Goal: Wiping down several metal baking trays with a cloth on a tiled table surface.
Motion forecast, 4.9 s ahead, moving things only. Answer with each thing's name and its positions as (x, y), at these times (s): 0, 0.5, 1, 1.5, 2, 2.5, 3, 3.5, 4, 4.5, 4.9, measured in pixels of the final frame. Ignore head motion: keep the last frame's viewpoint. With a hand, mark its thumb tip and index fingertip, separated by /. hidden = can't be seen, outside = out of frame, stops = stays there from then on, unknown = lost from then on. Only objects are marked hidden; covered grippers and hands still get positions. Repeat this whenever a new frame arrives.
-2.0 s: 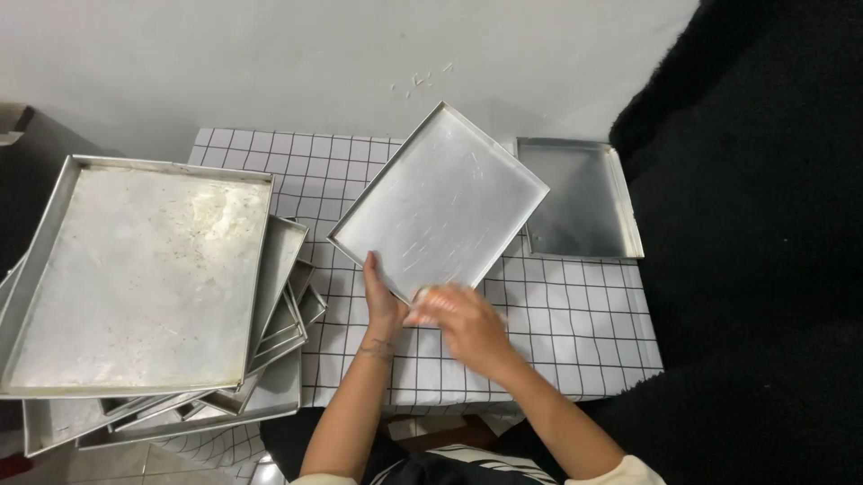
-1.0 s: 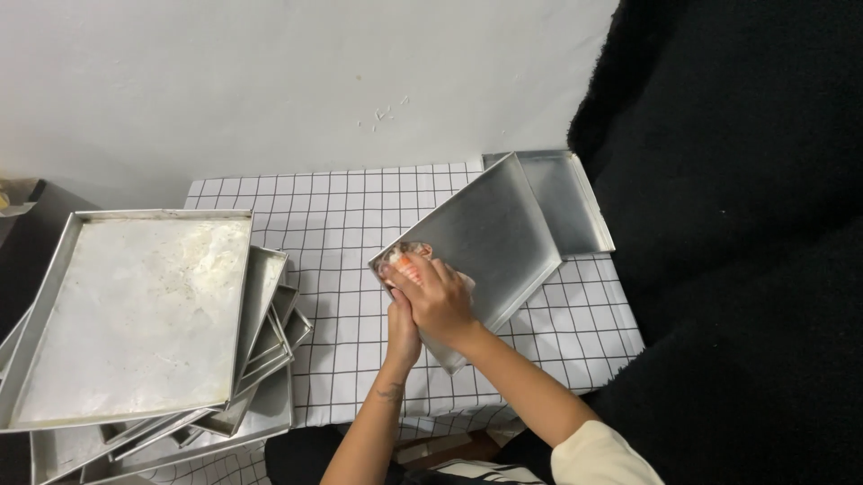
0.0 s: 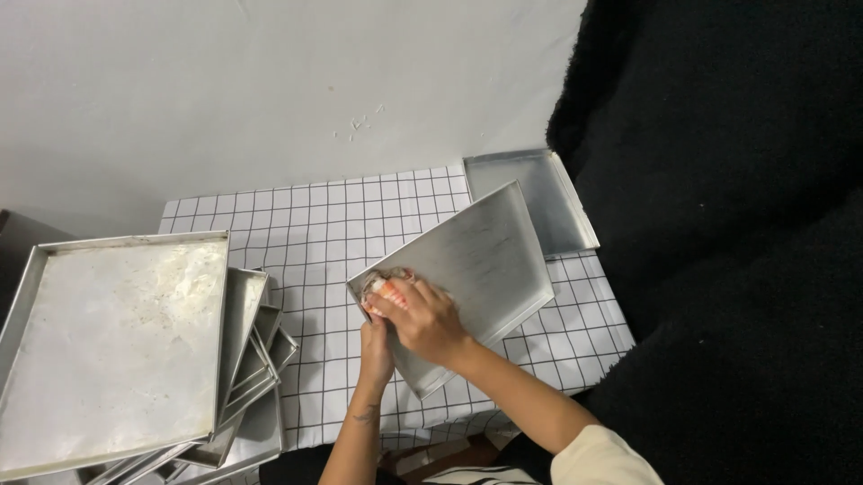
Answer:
small scratched metal baking tray: (454, 288) (444, 282) (446, 287) (407, 271) (426, 274) (431, 288) (436, 290) (437, 286) (438, 295) (428, 299) (407, 306)
orange and white checked cloth: (390, 291) (402, 299) (418, 264) (439, 314) (466, 251) (455, 223) (438, 235) (441, 229) (408, 252) (411, 256) (461, 218)
left hand: (363, 301)/(403, 304) (354, 309)/(396, 312) (369, 313)/(407, 315) (346, 306)/(382, 327) (334, 315)/(381, 315) (330, 317)/(375, 317) (339, 313)/(397, 317) (338, 320)/(375, 292) (341, 331)/(377, 305) (332, 332)/(373, 309) (303, 323)/(359, 335)
right hand: (385, 306)/(370, 296) (401, 309)/(384, 304) (415, 273)/(399, 263) (441, 335)/(432, 314) (470, 260)/(471, 238) (455, 235)/(455, 215) (443, 240)/(441, 236) (444, 237)/(442, 230) (421, 272)/(411, 240) (430, 282)/(389, 263) (465, 226)/(456, 211)

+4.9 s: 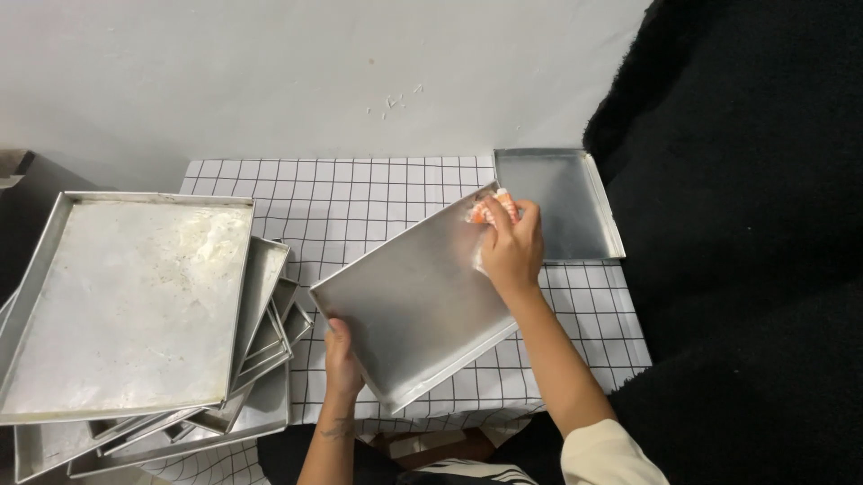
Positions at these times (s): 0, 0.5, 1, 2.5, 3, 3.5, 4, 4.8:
small scratched metal baking tray: (431, 298) (443, 258) (424, 229) (473, 309) (418, 276) (404, 242) (402, 240) (406, 288)
orange and white checked cloth: (494, 213) (409, 345) (420, 327) (396, 282) (493, 267) (465, 346) (455, 369) (548, 328)
left hand: (325, 304)/(380, 321) (342, 296)/(384, 287) (333, 305)/(370, 281) (371, 304)/(395, 286) (328, 318)/(345, 309) (333, 328)/(351, 311) (325, 332)/(325, 318) (347, 306)/(333, 284)
right hand: (496, 221)/(490, 204) (412, 369)/(399, 352) (437, 345)/(412, 328) (396, 284)/(385, 273) (499, 276)/(496, 251) (466, 323)/(483, 304) (449, 338)/(452, 327) (547, 311)/(576, 295)

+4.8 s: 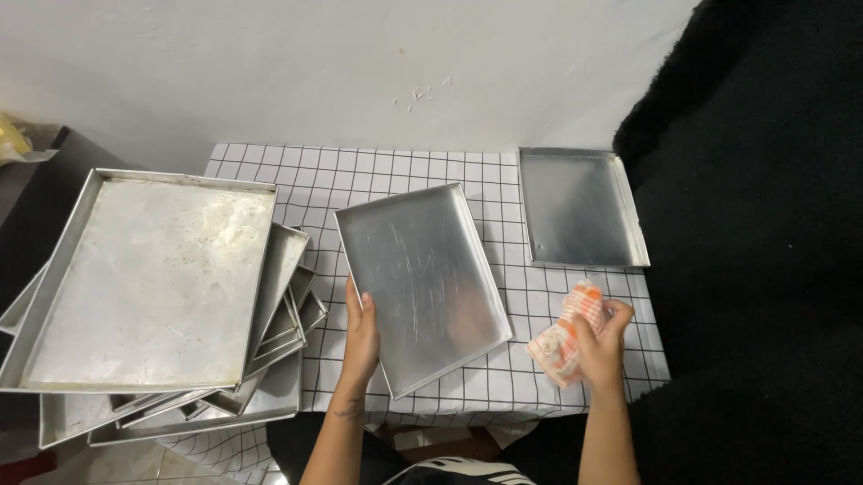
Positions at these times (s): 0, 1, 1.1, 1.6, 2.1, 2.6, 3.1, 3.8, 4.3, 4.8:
small scratched metal baking tray: (423, 286) (449, 294) (448, 294) (451, 297) stops
orange and white checked cloth: (566, 337) (446, 231) (416, 242) (448, 235) (493, 250) (503, 246) (501, 286) (507, 247) (493, 259) (500, 276)
left hand: (363, 300)/(351, 276) (391, 291)/(375, 262) (389, 295)/(374, 267) (392, 301)/(377, 271) (391, 301)/(377, 269) (399, 309)/(385, 277) stops
right hand: (567, 319)/(597, 305) (444, 240)/(448, 225) (404, 248)/(403, 234) (441, 236)/(441, 231) (461, 232)/(464, 234) (473, 225)/(484, 227) (494, 267)/(498, 270) (480, 232)/(487, 231) (479, 230)/(487, 238) (489, 245)/(491, 251)

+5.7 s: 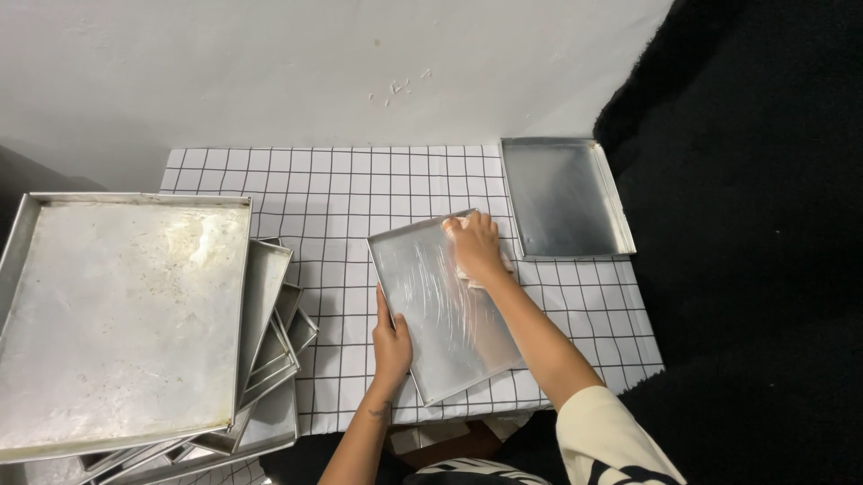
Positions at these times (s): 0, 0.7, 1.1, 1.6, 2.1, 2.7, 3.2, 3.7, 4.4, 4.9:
orange and white checked cloth: (467, 251) (431, 254) (502, 248) (491, 259) (481, 250) (476, 265) (479, 262) (503, 266) (507, 259) (502, 320)
right hand: (458, 235)/(452, 225) (412, 251)/(401, 242) (473, 236)/(480, 239) (473, 230)/(481, 238) (480, 239)/(471, 230) (473, 229)/(471, 223) (472, 239)/(471, 212) (477, 239)/(478, 236) (478, 238)/(479, 239) (489, 285)/(476, 281)

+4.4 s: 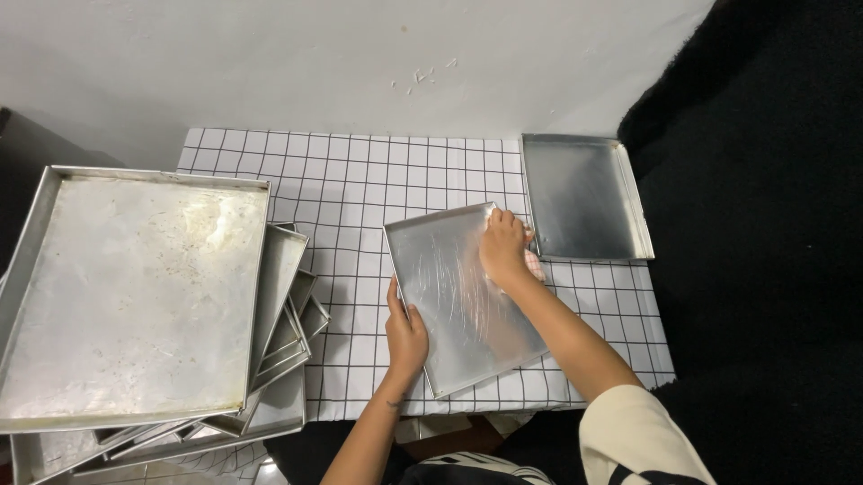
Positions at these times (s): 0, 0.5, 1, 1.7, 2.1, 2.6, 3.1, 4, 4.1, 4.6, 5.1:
orange and white checked cloth: (520, 257) (513, 320) (499, 260) (434, 265) (480, 343) (475, 242) (485, 275) (492, 261) (481, 249) (461, 236) (550, 364)
right hand: (493, 234)/(494, 236) (502, 283)/(489, 278) (474, 255)/(474, 237) (402, 275)/(394, 262) (457, 370)/(439, 371) (453, 245)/(455, 223) (477, 286)/(462, 266) (477, 271)/(472, 251) (462, 253)/(458, 235) (448, 247)/(435, 230) (528, 351)/(532, 344)

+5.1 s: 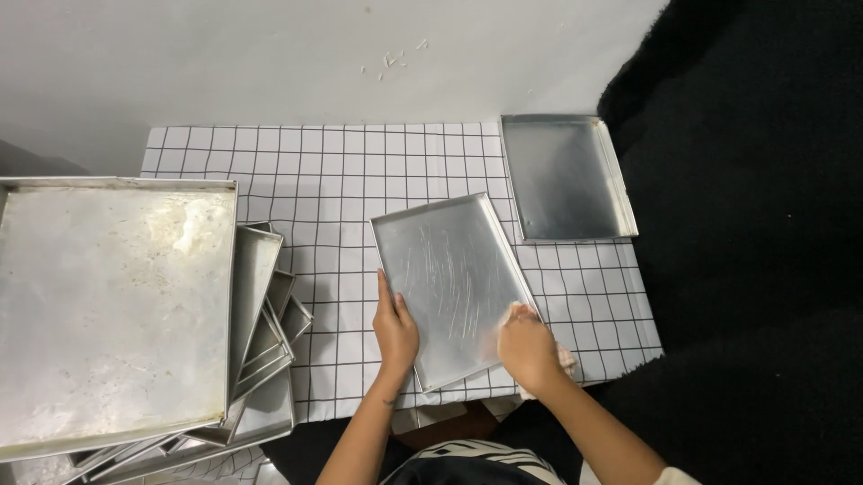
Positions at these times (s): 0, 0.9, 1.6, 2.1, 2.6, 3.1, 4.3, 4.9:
orange and white checked cloth: (538, 346) (550, 366) (491, 287) (421, 256) (461, 235) (457, 334) (470, 276) (458, 216)
right hand: (515, 335)/(520, 328) (521, 346)/(531, 357) (481, 276)/(487, 250) (388, 270)/(380, 252) (429, 235)/(423, 217) (420, 338)/(424, 346) (466, 286)/(444, 273) (416, 234)/(401, 223)

